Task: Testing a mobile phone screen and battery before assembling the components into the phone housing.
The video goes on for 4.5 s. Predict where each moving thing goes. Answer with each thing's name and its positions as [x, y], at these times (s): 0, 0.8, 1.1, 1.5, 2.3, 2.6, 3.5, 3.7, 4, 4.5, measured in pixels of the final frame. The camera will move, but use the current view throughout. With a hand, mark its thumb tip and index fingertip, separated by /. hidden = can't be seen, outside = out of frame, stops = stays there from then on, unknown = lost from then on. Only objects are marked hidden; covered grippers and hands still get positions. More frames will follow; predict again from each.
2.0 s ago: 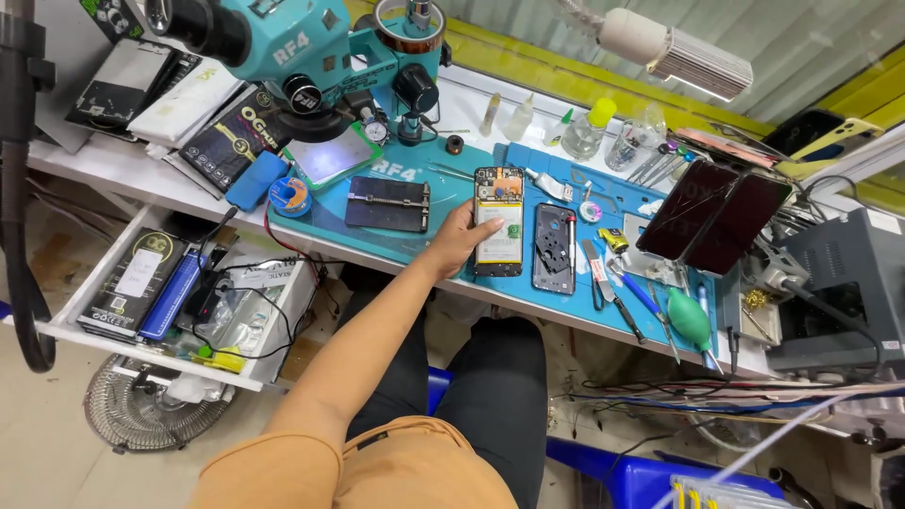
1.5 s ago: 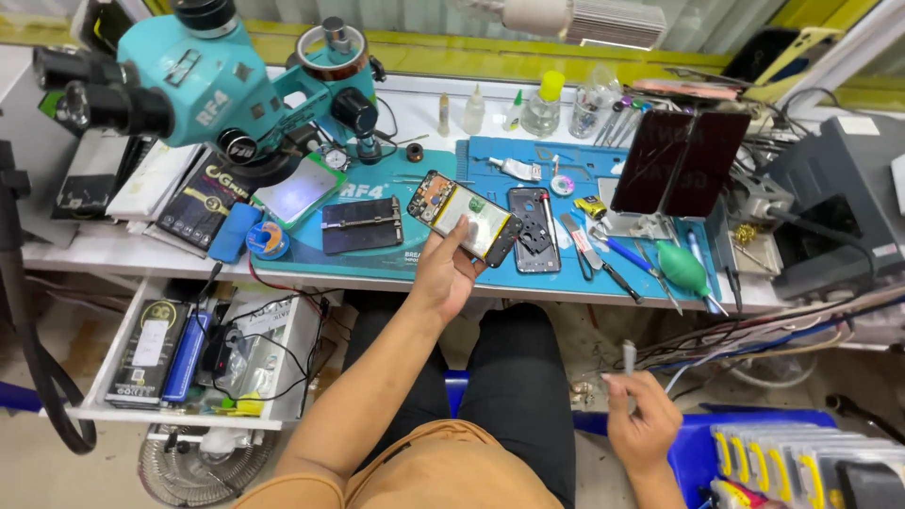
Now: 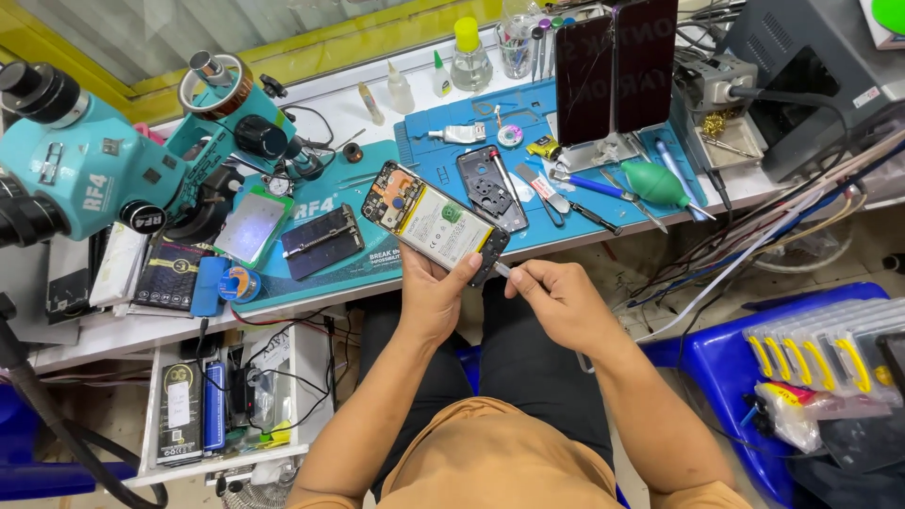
opened smartphone with exposed battery: [436, 223] [453, 241] [466, 250] [506, 250] [525, 272] stops
white charging cable: [651, 336] [611, 319] stops
left hand: [479, 255]/[426, 214] [483, 260]/[445, 228] [473, 262]/[455, 237] [480, 269]/[459, 230] [502, 287]/[483, 248] [505, 290]/[486, 250] [511, 292]/[492, 251] [511, 292]/[491, 251] [509, 293]/[489, 251] [523, 306]/[487, 242]
right hand: [519, 272]/[510, 301] [501, 307]/[518, 256] [492, 307]/[495, 270] [546, 295]/[520, 269] [561, 306]/[536, 287] [562, 307]/[537, 290] [565, 306]/[538, 294] [566, 306]/[538, 294] [566, 307]/[537, 296] [561, 314]/[533, 308]

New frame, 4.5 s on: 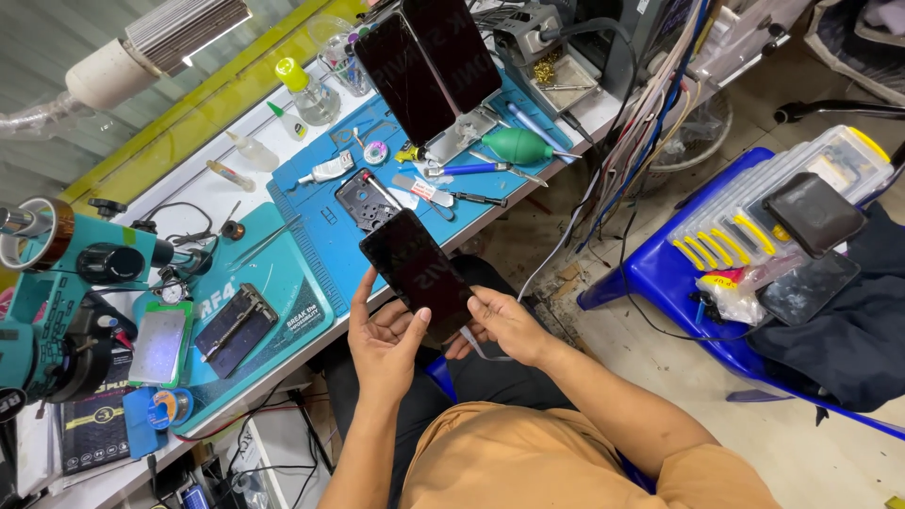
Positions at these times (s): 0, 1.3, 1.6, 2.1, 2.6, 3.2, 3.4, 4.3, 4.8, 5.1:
opened smartphone with exposed battery: [419, 276] [391, 270] [390, 269] [391, 267] [391, 266] [390, 267] [389, 272] [376, 295] [364, 298] [358, 294]
white charging cable: [529, 283] [539, 304] [541, 307] [540, 309] [540, 307] [549, 312] [555, 319] [524, 298] [495, 292] [492, 284]
left hand: [425, 312]/[368, 267] [403, 307]/[341, 272] [403, 308]/[340, 272] [404, 306]/[342, 270] [402, 305]/[342, 270] [399, 301]/[348, 266] [398, 302]/[351, 266] [391, 288]/[398, 281] [376, 291]/[379, 278] [364, 285]/[368, 275]
right hand: [471, 302]/[446, 306] [454, 326]/[449, 343] [453, 326]/[448, 343] [453, 325]/[450, 343] [453, 325]/[448, 342] [450, 333]/[449, 343] [448, 335]/[448, 344] [437, 334]/[437, 332] [424, 325]/[426, 323] [430, 317]/[429, 314]

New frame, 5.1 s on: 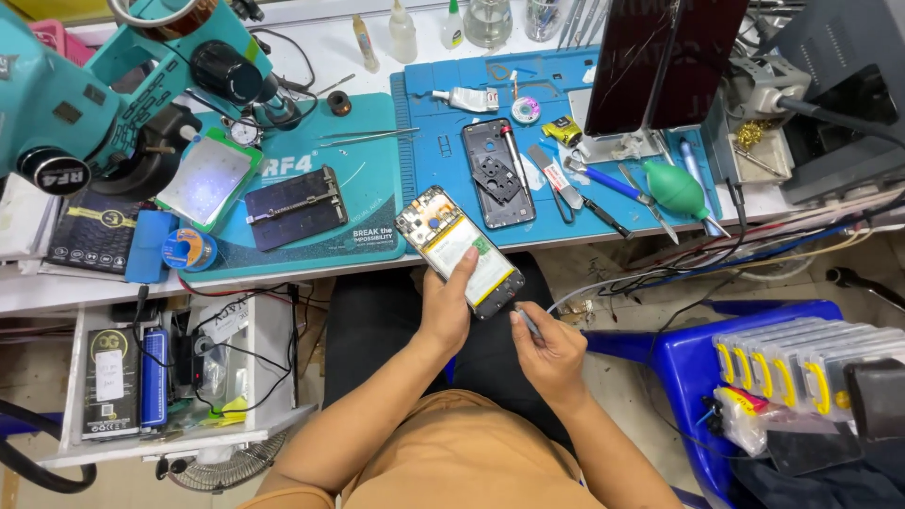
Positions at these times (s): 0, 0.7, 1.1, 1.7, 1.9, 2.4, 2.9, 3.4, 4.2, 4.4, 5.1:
opened smartphone with exposed battery: [460, 252] [422, 191] [424, 191] [429, 197] [430, 206] [431, 209] [432, 210] [432, 209] [434, 211] stops
black plastic motherboard cover: [496, 178] [496, 178] [497, 175] [508, 158] [461, 150] [429, 163] [427, 163] [427, 166] [443, 165] [441, 167] [435, 170]
left hand: [478, 249]/[473, 237] [439, 200]/[428, 179] [435, 193]/[427, 179] [439, 197]/[433, 179] [443, 198]/[439, 180] [437, 192]/[437, 185] [426, 183]/[442, 184] [410, 174]/[444, 182] [381, 176]/[441, 174] [386, 175]/[440, 170] [410, 179]/[446, 177]
right hand: [519, 313]/[519, 309] [506, 219]/[509, 206] [496, 194]/[500, 184] [496, 174]/[503, 162] [465, 170]/[462, 161] [444, 180]/[440, 171] [439, 181]/[434, 171] [439, 189]/[434, 170] [461, 190]/[456, 140] [454, 192]/[450, 141] [447, 197]/[442, 149]

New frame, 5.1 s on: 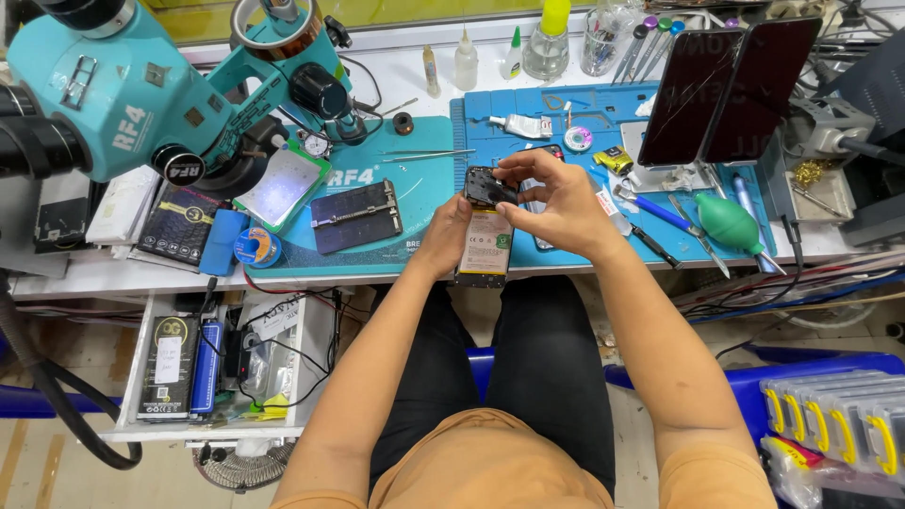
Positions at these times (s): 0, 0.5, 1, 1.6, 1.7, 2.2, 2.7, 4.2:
left hand: [464, 193]/[496, 195] [474, 193]/[493, 207] [498, 211]/[493, 208] [478, 193]/[492, 205] [477, 191]/[493, 206] [478, 196]/[495, 209] [469, 198]/[489, 208] [483, 203]/[494, 214]
right hand: [501, 211]/[501, 166] [509, 192]/[504, 175] [507, 193]/[493, 180] [505, 197]/[486, 187] [504, 197]/[487, 187] [499, 201]/[496, 187] [518, 180]/[510, 175] [513, 176]/[509, 188]

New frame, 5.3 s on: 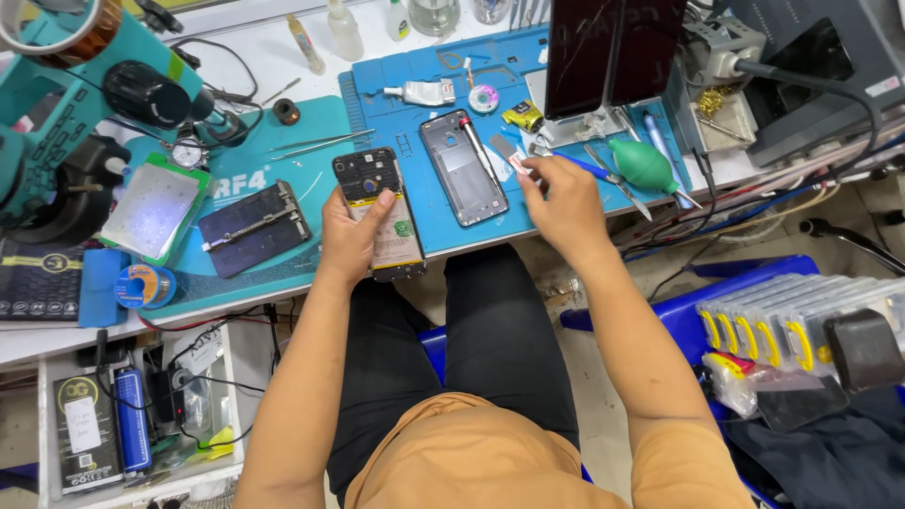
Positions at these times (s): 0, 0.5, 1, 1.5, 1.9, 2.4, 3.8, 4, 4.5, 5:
opened smartphone with exposed battery: [379, 213] [368, 212] [374, 215] [375, 213] [391, 220] [404, 225] [366, 212] [368, 215] [341, 194] [344, 199]
black plastic motherboard cover: [368, 174] [352, 171] [360, 174] [362, 173] [389, 180] [413, 186] [352, 166] [357, 167] [320, 151] [323, 154]
silver screwdriver with red cap: [478, 147] [475, 138] [499, 150] [492, 154] [502, 140] [463, 148] [494, 154] [491, 165] [464, 185] [423, 235]
left hand: [393, 190]/[378, 189] [378, 186]/[368, 185] [385, 189]/[374, 190] [384, 189]/[375, 190] [408, 201]/[397, 199] [423, 215]/[414, 209] [381, 186]/[382, 185] [381, 179]/[382, 181] [331, 170]/[350, 158] [333, 175]/[350, 154]
right hand: [524, 177]/[522, 167] [489, 161]/[487, 152] [497, 158]/[517, 96] [489, 162]/[505, 105] [498, 144]/[537, 92] [451, 150]/[484, 107] [487, 154]/[525, 124] [484, 163]/[519, 137] [456, 190]/[477, 156] [415, 239]/[424, 204]

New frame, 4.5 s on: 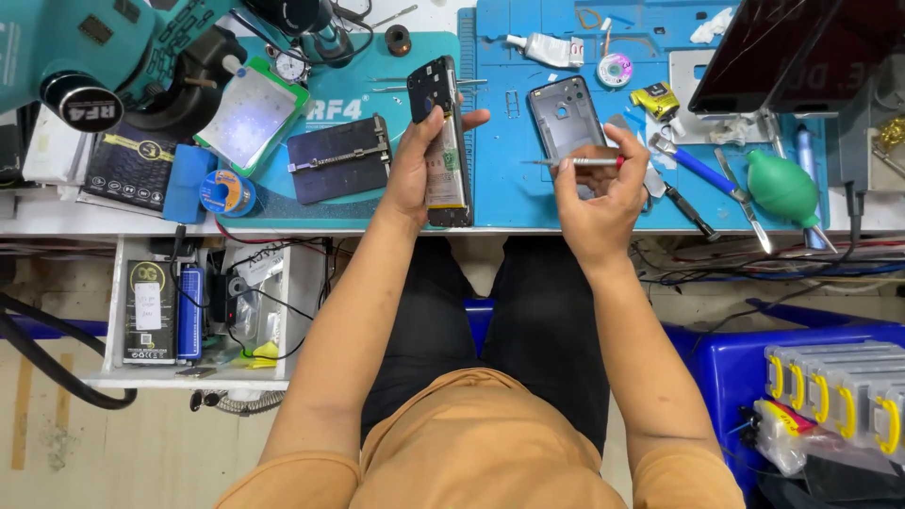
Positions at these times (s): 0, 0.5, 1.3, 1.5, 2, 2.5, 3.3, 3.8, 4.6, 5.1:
opened smartphone with exposed battery: [441, 141] [442, 147] [440, 145] [465, 163] [474, 175] [473, 176] [472, 177] [473, 177] [489, 178] [494, 182]
black plastic motherboard cover: [431, 89] [433, 92] [432, 91] [465, 110] [486, 125] [486, 124] [483, 124] [485, 124] [500, 133] [510, 139]
silver screwdriver with red cap: [580, 161] [517, 206] [538, 190] [579, 172] [593, 157] [579, 154] [579, 154] [578, 154] [681, 153] [611, 164]
left hand: [439, 112]/[459, 103] [438, 118]/[460, 99] [438, 118]/[461, 104] [476, 137]/[485, 129] [498, 157]/[504, 148] [493, 157]/[504, 152] [496, 154]/[514, 138] [499, 153]/[516, 136] [509, 166]/[502, 165] [518, 174]/[508, 170]
right hand: [566, 164]/[605, 131] [506, 208]/[528, 172] [529, 192]/[561, 156] [571, 173]/[620, 140] [586, 158]/[645, 132] [567, 156]/[627, 129] [567, 158]/[625, 130] [566, 158]/[623, 131] [665, 146]/[737, 137] [600, 159]/[662, 141]

